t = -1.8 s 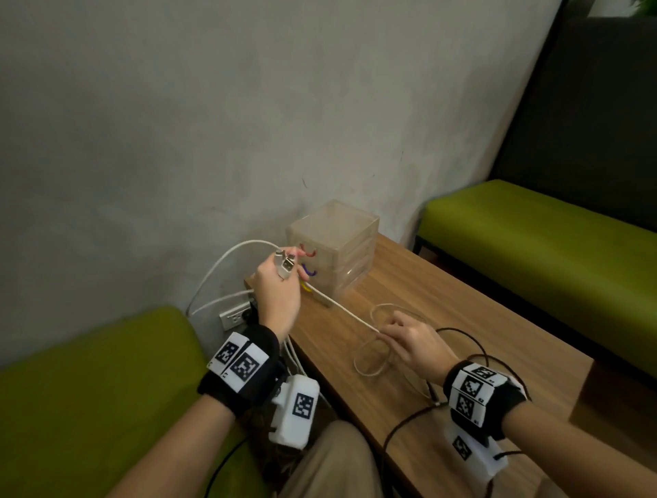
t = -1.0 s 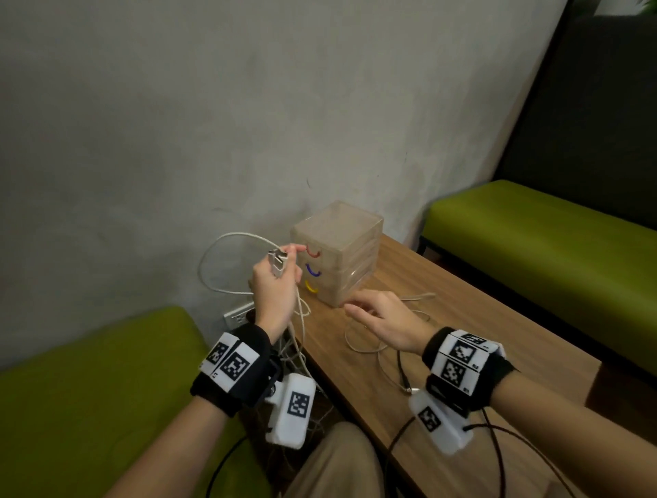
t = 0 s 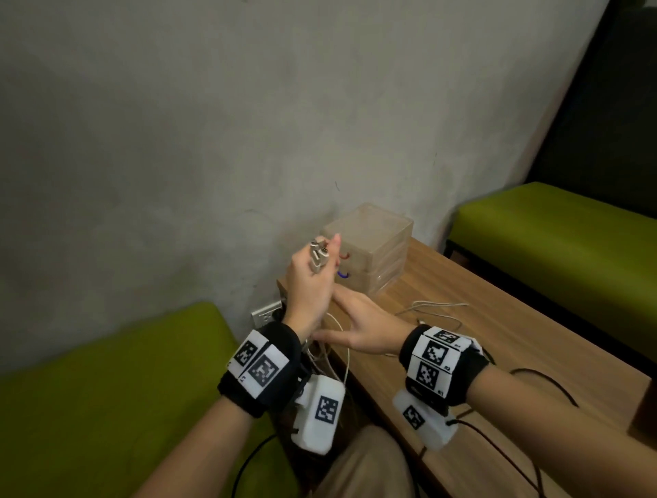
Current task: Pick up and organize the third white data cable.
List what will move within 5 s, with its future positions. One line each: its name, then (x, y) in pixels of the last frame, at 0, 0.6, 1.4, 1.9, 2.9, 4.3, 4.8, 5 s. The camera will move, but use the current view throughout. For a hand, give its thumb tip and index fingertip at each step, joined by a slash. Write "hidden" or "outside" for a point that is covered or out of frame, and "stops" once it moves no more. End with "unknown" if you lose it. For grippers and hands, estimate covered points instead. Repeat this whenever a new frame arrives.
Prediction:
bundle of white data cables: (319, 257) (309, 245) (303, 230) (288, 241) (318, 284) (332, 277) (332, 271) (323, 271)
thin white cable with yellow tie: (423, 312) (423, 312) (423, 312) (423, 312) (418, 316) (399, 322) (353, 326) (353, 333)
left hand: (338, 237)/(339, 266) (326, 221)/(330, 250) (319, 207)/(321, 233) (305, 218)/(314, 239) (327, 256)/(326, 292) (342, 257)/(340, 288) (361, 257)/(350, 275) (344, 249)/(343, 274)
right hand: (309, 333)/(308, 290) (304, 340)/(302, 295) (298, 346)/(297, 322) (305, 373)/(305, 373) (420, 321)/(423, 324) (424, 247)/(418, 245) (358, 297)/(347, 292) (356, 297)/(351, 292)

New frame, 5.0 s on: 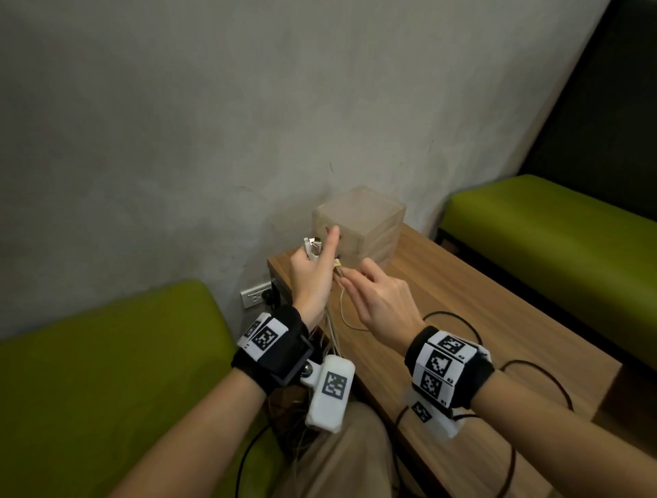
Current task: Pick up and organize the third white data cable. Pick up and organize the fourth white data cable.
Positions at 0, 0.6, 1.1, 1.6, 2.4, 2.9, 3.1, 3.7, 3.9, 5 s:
bundle of white data cables: (314, 249) (340, 263) (341, 252) (346, 272) (310, 281) (339, 263) (318, 249) (262, 223) (291, 224) (310, 280)
thin white cable with yellow tie: (342, 306) (350, 297) (360, 297) (400, 290) (386, 266) (357, 280) (342, 255) (290, 302) hidden hidden
left hand: (336, 228)/(334, 253) (349, 235)/(350, 267) (362, 245)/(357, 261) (350, 224)/(357, 235) (319, 201)/(302, 224) (367, 264)/(349, 279) (346, 246)/(327, 264) (287, 216)/(284, 236) (319, 212)/(313, 241) (324, 168)/(317, 203)
right hand: (347, 275)/(341, 271) (347, 282)/(351, 286) (347, 295)/(356, 271) (335, 298)/(340, 315) (393, 322)/(415, 305) (356, 277)/(355, 284) (343, 267)/(346, 254) (323, 335)/(318, 310) (287, 297)/(288, 261) (298, 309)/(304, 311)

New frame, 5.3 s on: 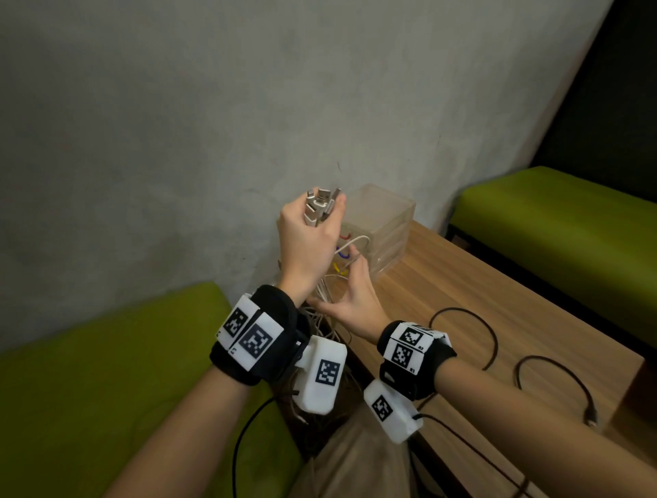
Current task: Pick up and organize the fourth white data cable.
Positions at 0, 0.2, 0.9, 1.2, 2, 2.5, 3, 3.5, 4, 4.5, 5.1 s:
bundle of white data cables: (320, 208) (303, 208) (315, 225) (315, 220) (288, 206) (338, 224) (348, 246) (307, 229) (313, 276) (310, 256) (273, 222)
black data cable: (495, 347) (495, 347) (495, 347) (495, 347) (495, 347) (451, 381) (444, 397) (432, 347) (350, 246) (321, 247) hidden
left hand: (340, 193)/(341, 210) (322, 192)/(321, 213) (321, 219)/(312, 234) (332, 205)/(321, 232) (309, 185)/(307, 210) (358, 209)/(362, 230) (389, 242)/(367, 242) (319, 209)/(326, 236) (284, 171)/(288, 203) (262, 138)/(266, 177) (202, 15)/(203, 79)
right hand: (305, 298)/(343, 244) (304, 305)/(357, 225) (420, 318)/(402, 311) (353, 340)/(352, 322) (350, 329)/(338, 309) (436, 330)/(430, 332) (376, 258)/(382, 256) (362, 274)/(359, 289) (311, 320)/(309, 318) (329, 304)/(339, 310) (300, 332)/(303, 314)

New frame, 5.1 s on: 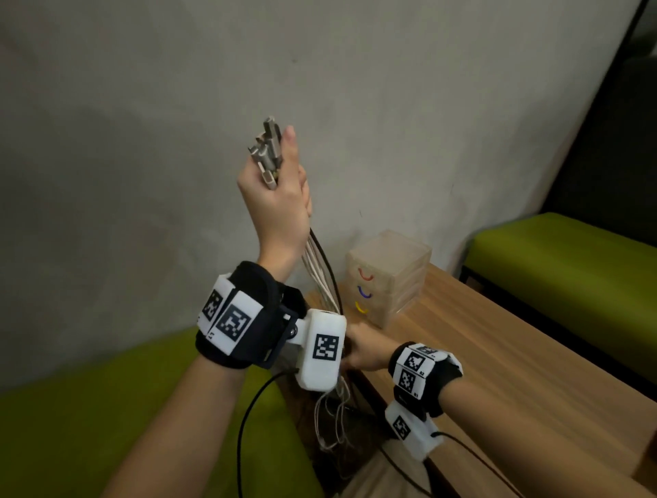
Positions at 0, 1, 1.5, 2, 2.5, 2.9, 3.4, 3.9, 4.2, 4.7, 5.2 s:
bundle of white data cables: (316, 267) (306, 261) (329, 285) (337, 276) (339, 259) (326, 269) (309, 264) (353, 272) (370, 291) (348, 281) (342, 220)
black data cable: (328, 269) (329, 249) hidden hidden hidden hidden hidden hidden hidden hidden hidden
left hand: (289, 130)/(288, 172) (278, 116)/(276, 164) (342, 176)/(333, 210) (343, 195)/(336, 230) (359, 238)/(382, 266) (304, 181)/(312, 218) (266, 163)/(275, 203) (343, 245)/(354, 254) (365, 299)/(365, 285) (324, 244)/(321, 251) (312, 216)/(312, 236)
right hand: (329, 365)/(331, 348) (319, 358)/(318, 327) (297, 293)/(307, 312) (318, 274)/(322, 296) (336, 275)/(322, 264) (329, 313)/(337, 331) (326, 332)/(334, 351) (356, 291)/(368, 309) (350, 290)/(345, 283) (347, 303)/(352, 322) (371, 284)/(366, 301)

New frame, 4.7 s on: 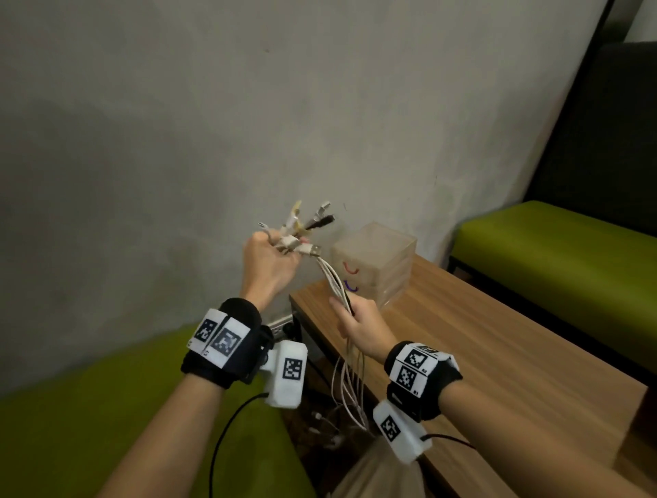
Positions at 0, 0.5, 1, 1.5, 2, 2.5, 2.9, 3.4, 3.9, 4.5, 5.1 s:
bundle of white data cables: (331, 275) (321, 213) (309, 232) (285, 244) (295, 252) (266, 232) (270, 257) (311, 250) (306, 254) (281, 253) (319, 259)
left hand: (303, 239)/(301, 246) (289, 210)/(289, 230) (320, 240)/(337, 252) (251, 149)/(258, 165) (281, 165)/(290, 195) (234, 120)/(240, 155) (253, 162)/(255, 190) (303, 169)/(296, 204) (300, 175)/(293, 207) (265, 152)/(274, 188) (287, 217)/(302, 228)
right hand: (330, 298)/(336, 317) (354, 278)/(350, 295) (315, 269)/(309, 283) (331, 349)/(340, 352) (289, 336)/(292, 298) (280, 382)/(287, 382) (304, 402)/(302, 374) (302, 298)/(314, 316) (303, 297)/(304, 313) (305, 341)/(314, 340) (323, 301)/(334, 302)

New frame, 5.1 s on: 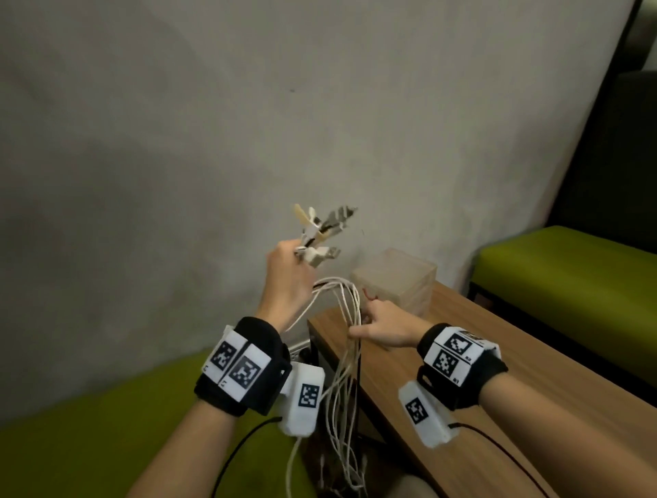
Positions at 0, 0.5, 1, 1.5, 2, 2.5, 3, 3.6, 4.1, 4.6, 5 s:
bundle of white data cables: (341, 287) (329, 283) (354, 292) (363, 299) (341, 306) (349, 300) (346, 336) (353, 308) (337, 291) (338, 342) (330, 306)
left hand: (311, 246)/(326, 258) (339, 223)/(336, 270) (317, 258)/(243, 233) (376, 291)/(359, 326) (356, 262)/(382, 260) (334, 302)/(366, 276) (358, 314)/(352, 360) (359, 292)/(365, 304) (356, 293)/(354, 288) (366, 330)/(353, 379) (324, 263)/(350, 271)
right hand: (344, 329)/(355, 331) (318, 299)/(315, 264) (355, 286)/(369, 311) (365, 283)/(388, 305) (370, 284)/(360, 327) (345, 331)/(347, 329) (340, 343)/(358, 325) (350, 312)/(352, 319) (331, 343)/(338, 345) (357, 316)/(368, 317) (341, 332)/(341, 340)

